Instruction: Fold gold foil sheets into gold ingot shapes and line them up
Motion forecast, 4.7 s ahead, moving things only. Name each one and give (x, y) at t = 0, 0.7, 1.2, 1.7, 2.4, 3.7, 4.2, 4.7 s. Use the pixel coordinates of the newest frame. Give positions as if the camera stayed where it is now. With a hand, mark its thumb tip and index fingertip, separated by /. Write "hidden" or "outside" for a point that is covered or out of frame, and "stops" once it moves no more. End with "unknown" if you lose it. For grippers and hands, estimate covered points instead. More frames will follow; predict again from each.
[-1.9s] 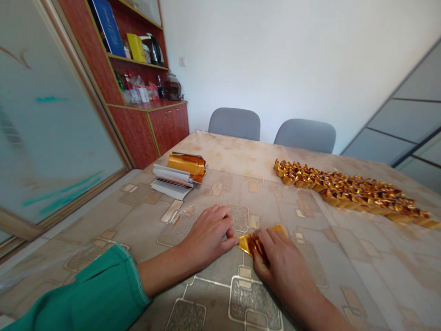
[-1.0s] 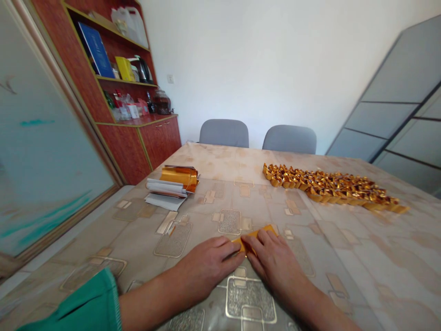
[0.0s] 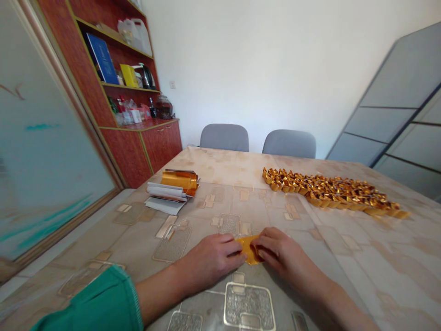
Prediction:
gold foil sheet: (249, 249) (243, 249) (245, 262) (247, 267) (230, 256) (227, 252) (225, 243) (224, 247)
left hand: (242, 265)/(247, 260) (237, 274)/(253, 270) (234, 253)/(236, 255) (234, 253)/(231, 257) (229, 244)/(227, 247) (226, 256)/(224, 265) (210, 261)/(212, 259) (209, 258)/(206, 256)
right hand: (258, 251)/(254, 260) (250, 249)/(243, 247) (252, 255)/(245, 262) (237, 243)/(231, 245) (245, 233)/(250, 236) (236, 258)/(231, 259) (228, 254)/(231, 262) (228, 252)/(232, 260)

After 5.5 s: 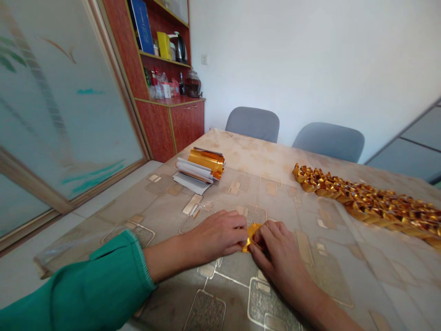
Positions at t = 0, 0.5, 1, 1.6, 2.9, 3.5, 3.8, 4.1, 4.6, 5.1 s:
gold foil sheet: (252, 235) (253, 235) (253, 235) (251, 240) (271, 246) (266, 257) (261, 249) (259, 246) (259, 244) (259, 247)
left hand: (247, 246)/(242, 247) (249, 255)/(249, 254) (250, 256)/(245, 255) (228, 262)/(241, 261) (264, 243)/(258, 249) (255, 266)/(264, 272) (250, 256)/(256, 265) (249, 253)/(251, 259) (247, 261)/(260, 256) (249, 264)/(259, 258)
right hand: (252, 243)/(257, 248) (258, 246)/(260, 252) (256, 246)/(259, 249) (257, 248)/(264, 253) (284, 250)/(280, 257) (276, 271)/(273, 273) (270, 254)/(268, 260) (269, 248)/(270, 257) (266, 243)/(269, 250) (265, 244)/(269, 250)

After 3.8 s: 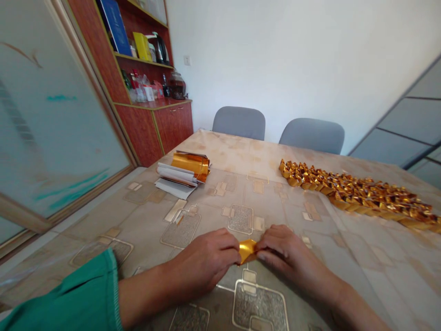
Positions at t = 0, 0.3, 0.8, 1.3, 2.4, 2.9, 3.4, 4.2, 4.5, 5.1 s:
gold foil sheet: (247, 250) (245, 247) (245, 244) (246, 248) (248, 246) (249, 246) (249, 246) (249, 240) (254, 244) (252, 240)
left hand: (235, 259)/(242, 267) (234, 255)/(238, 261) (233, 264)/(246, 257) (235, 266)/(245, 259) (235, 266)/(250, 257) (227, 267)/(252, 257) (244, 256)/(244, 257) (246, 246)/(247, 246) (246, 241)/(244, 249) (252, 235)/(243, 239)
right hand: (255, 254)/(254, 260) (255, 248)/(256, 256) (253, 243)/(256, 249) (253, 243)/(256, 249) (259, 252)/(251, 247) (258, 278)/(248, 245) (258, 255)/(253, 258) (253, 242)/(255, 250) (262, 233)/(265, 242) (255, 239)/(258, 250)

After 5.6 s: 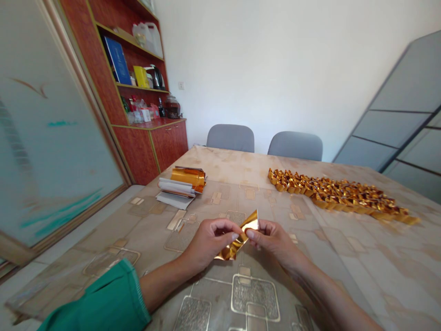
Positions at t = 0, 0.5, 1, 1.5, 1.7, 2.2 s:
gold foil sheet: (240, 236) (244, 229) (242, 229) (240, 225) (238, 223) (233, 236)
left hand: (240, 234)/(241, 235) (244, 246)/(242, 230) (240, 231)/(241, 228) (241, 226)/(233, 216) (241, 227)/(236, 219) (242, 225)/(238, 223)
right hand: (246, 232)/(250, 241) (251, 228)/(255, 238) (256, 217)/(257, 234) (238, 233)/(241, 240) (241, 229)/(244, 233) (236, 234)/(244, 243)

